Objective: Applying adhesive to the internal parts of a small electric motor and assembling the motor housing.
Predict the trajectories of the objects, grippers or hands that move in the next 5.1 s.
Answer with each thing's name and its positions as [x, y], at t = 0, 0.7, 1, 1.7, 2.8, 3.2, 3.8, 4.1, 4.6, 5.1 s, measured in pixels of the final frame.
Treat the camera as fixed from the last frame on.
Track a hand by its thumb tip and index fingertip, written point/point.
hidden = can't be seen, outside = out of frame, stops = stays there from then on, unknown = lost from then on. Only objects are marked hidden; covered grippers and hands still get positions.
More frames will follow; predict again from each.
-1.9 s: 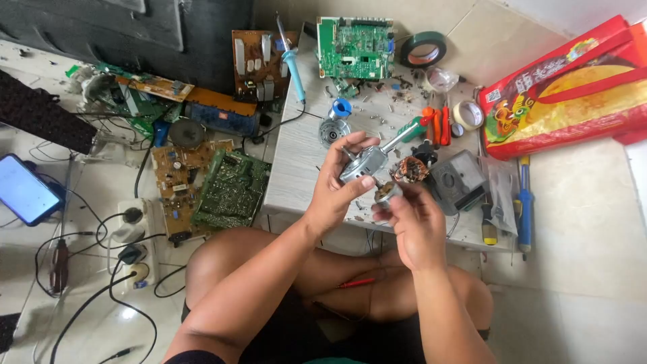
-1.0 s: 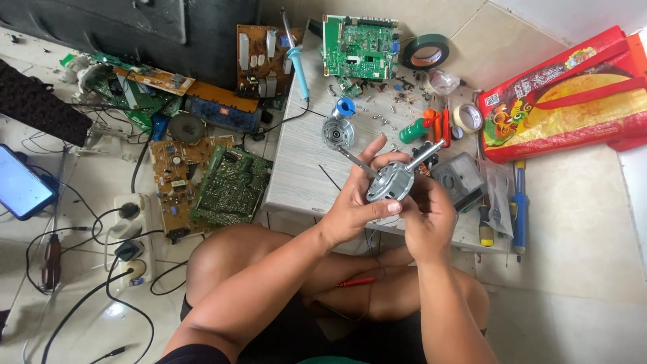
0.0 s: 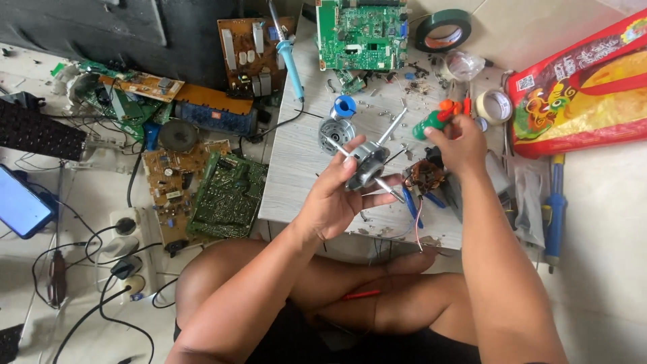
silver motor housing with rotor shaft: [365, 165] [375, 212] [377, 216] [376, 214] [377, 217] [377, 215] [376, 213] [377, 203] [377, 208] [379, 246]
green bottle with red nozzle: [430, 124] [456, 208] [449, 198] [447, 195] [444, 202] [441, 202] [481, 138] [434, 118] [424, 113] [424, 113]
left hand: [352, 161]/[362, 138] [396, 244]/[373, 158] [394, 250]/[377, 162] [393, 250]/[378, 163] [393, 250]/[380, 163] [393, 249]/[381, 165] [393, 238]/[376, 167] [392, 230]/[376, 163] [390, 231]/[384, 161] [388, 272]/[394, 179]
right hand: [424, 131]/[442, 129] [451, 215]/[458, 196] [449, 206]/[451, 185] [447, 201]/[445, 182] [446, 207]/[438, 191] [442, 207]/[436, 189] [474, 137]/[494, 117] [428, 125]/[450, 108] [443, 220]/[422, 188] [390, 231]/[372, 232]

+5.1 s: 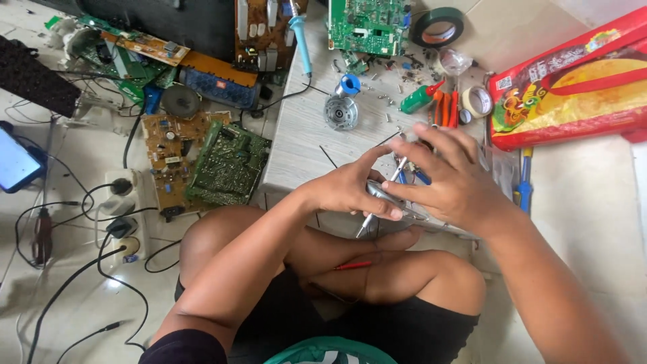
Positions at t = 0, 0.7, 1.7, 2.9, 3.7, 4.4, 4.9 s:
silver motor housing with rotor shaft: [385, 197] [385, 201] [387, 156] [376, 150] [390, 154] stops
left hand: [396, 215]/[397, 144] [394, 219]/[396, 149] [399, 173]/[375, 116] [381, 155]/[361, 119] [391, 162]/[374, 123] [384, 158]/[371, 121] [387, 165]/[372, 122]
right hand: [397, 182]/[381, 183] [414, 155]/[400, 156] [386, 172]/[405, 159] [389, 167]/[393, 158] [389, 173]/[400, 155] [391, 176]/[399, 159] [398, 179]/[392, 167]

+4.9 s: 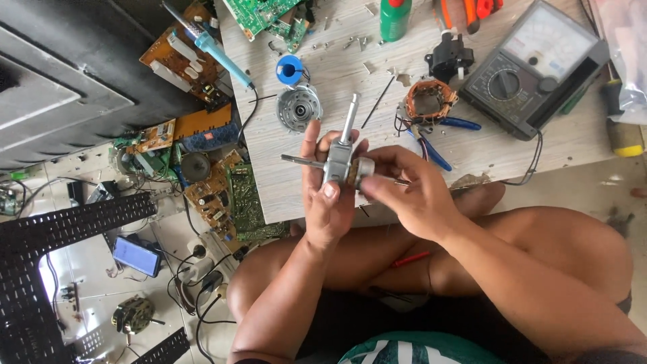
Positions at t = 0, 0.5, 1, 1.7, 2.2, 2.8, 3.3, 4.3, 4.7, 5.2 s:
silver motor housing with rotor shaft: [340, 162] [358, 172] [367, 179] [353, 185] [351, 188] [361, 160] [357, 163] [309, 147] [321, 145] [317, 146]
copper-wound stator with wires: [429, 101] [429, 101] [429, 101] [429, 101] [429, 101] [429, 101] [429, 101] [427, 107] [420, 111] [420, 113]
left hand: [333, 187]/[313, 124] [372, 201]/[331, 128] [382, 225]/[324, 129] [369, 227]/[313, 136] [360, 234]/[304, 144] [368, 193]/[341, 127] [361, 192]/[351, 133] [285, 153]/[319, 125] [290, 144]/[333, 126] [285, 142]/[335, 131]
right hand: [367, 188]/[364, 166] [368, 192]/[369, 160] [394, 164]/[380, 165] [378, 207]/[369, 153] [380, 201]/[372, 152] [377, 183]/[392, 151] [374, 168]/[369, 162] [413, 135]/[442, 75] [436, 123]/[428, 92] [454, 122]/[411, 106]

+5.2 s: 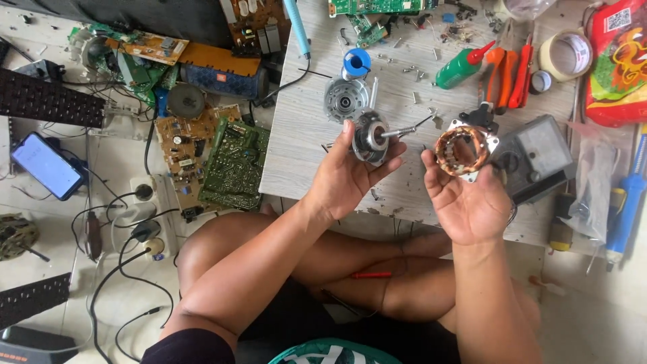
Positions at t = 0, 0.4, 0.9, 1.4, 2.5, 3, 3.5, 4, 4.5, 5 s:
silver motor housing with rotor shaft: [370, 138] [382, 148] [386, 162] [385, 165] [377, 168] [378, 167] [375, 165] [375, 163] [382, 160] [375, 152]
copper-wound stator with wires: [463, 151] [450, 154] [410, 170] [407, 172] [431, 181] [419, 180] [414, 178] [420, 177] [411, 172] [425, 185]
left hand: [346, 121]/[389, 133] [368, 136]/[392, 146] [383, 149]/[407, 163] [378, 149]/[397, 164] [371, 148]/[407, 162] [368, 150]/[401, 167] [362, 147]/[396, 161] [362, 144]/[398, 156] [368, 141]/[406, 152] [355, 139]/[392, 146]
right hand: [491, 169]/[455, 142] [449, 183]/[464, 138] [392, 204]/[433, 152] [390, 197]/[422, 153] [399, 202]/[431, 157] [392, 193]/[425, 154] [389, 198]/[421, 152] [391, 192]/[425, 149] [390, 191]/[420, 148] [401, 216]/[432, 161]

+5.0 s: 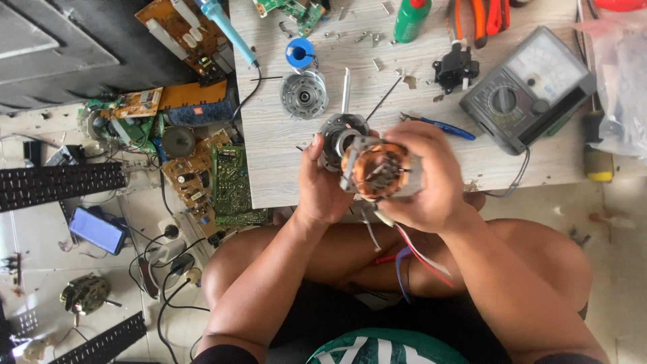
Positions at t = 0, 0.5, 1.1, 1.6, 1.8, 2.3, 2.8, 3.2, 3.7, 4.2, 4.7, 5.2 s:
silver motor housing with rotor shaft: [341, 141] [320, 133] [354, 146] [358, 147] [357, 148] [353, 142] [336, 139] [352, 147] [346, 148] [354, 147] [366, 159] [364, 158]
copper-wound stator with wires: [377, 169] [402, 144] [385, 158] [382, 154] [379, 153] [395, 154] [427, 131] [390, 140] [366, 152] [377, 150] [385, 165] [382, 162]
left hand: [315, 135]/[359, 128] [308, 135]/[325, 115] [358, 152]/[352, 126] [349, 142]/[368, 130] [346, 142]/[375, 132] [339, 141]/[360, 128] [315, 136]/[351, 125] [326, 139]/[370, 139] [324, 142]/[366, 137] [352, 158]/[353, 123] [367, 184]/[360, 128] [358, 174]/[359, 132]
right hand: [371, 204]/[392, 136] [398, 163]/[415, 115] [388, 174]/[395, 123] [379, 172]/[393, 124] [375, 173]/[387, 124] [388, 172]/[395, 122] [435, 158]/[424, 100] [386, 172]/[405, 113] [360, 177]/[374, 125] [371, 184]/[383, 122] [369, 200]/[388, 140] [366, 193]/[384, 135]

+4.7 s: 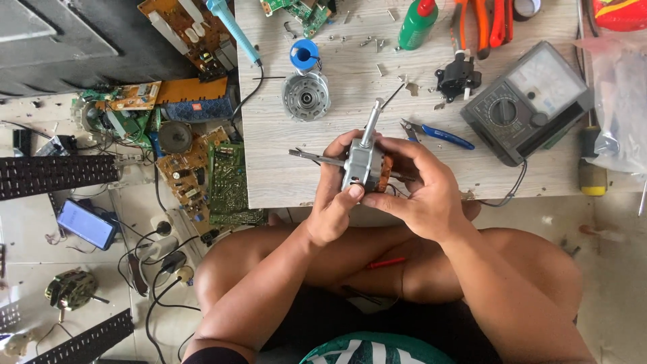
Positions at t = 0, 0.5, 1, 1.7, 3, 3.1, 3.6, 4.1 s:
silver motor housing with rotor shaft: [362, 164] [360, 162] [343, 147] [345, 146] [168, 136] [176, 138] [206, 138] [258, 125]
copper-wound stator with wires: [381, 170] [378, 167] [360, 153] [367, 154] [175, 129] [185, 130] [221, 131] [284, 128]
round silver motor end cap: [305, 96] [305, 96] [305, 96] [305, 96] [305, 96] [311, 97] [359, 106] [370, 141]
left hand: [362, 189]/[357, 133] [353, 178]/[356, 136] [325, 152]/[361, 131] [351, 161]/[346, 122] [143, 140]/[171, 98] [147, 134]/[187, 94] [184, 135]/[215, 99] [256, 139]/[273, 101]
right hand: [364, 204]/[384, 145] [360, 197]/[381, 141] [375, 174]/[384, 147] [381, 161]/[393, 155] [297, 137]/[341, 93] [291, 127]/[333, 70] [344, 141]/[374, 90] [348, 177]/[387, 120]

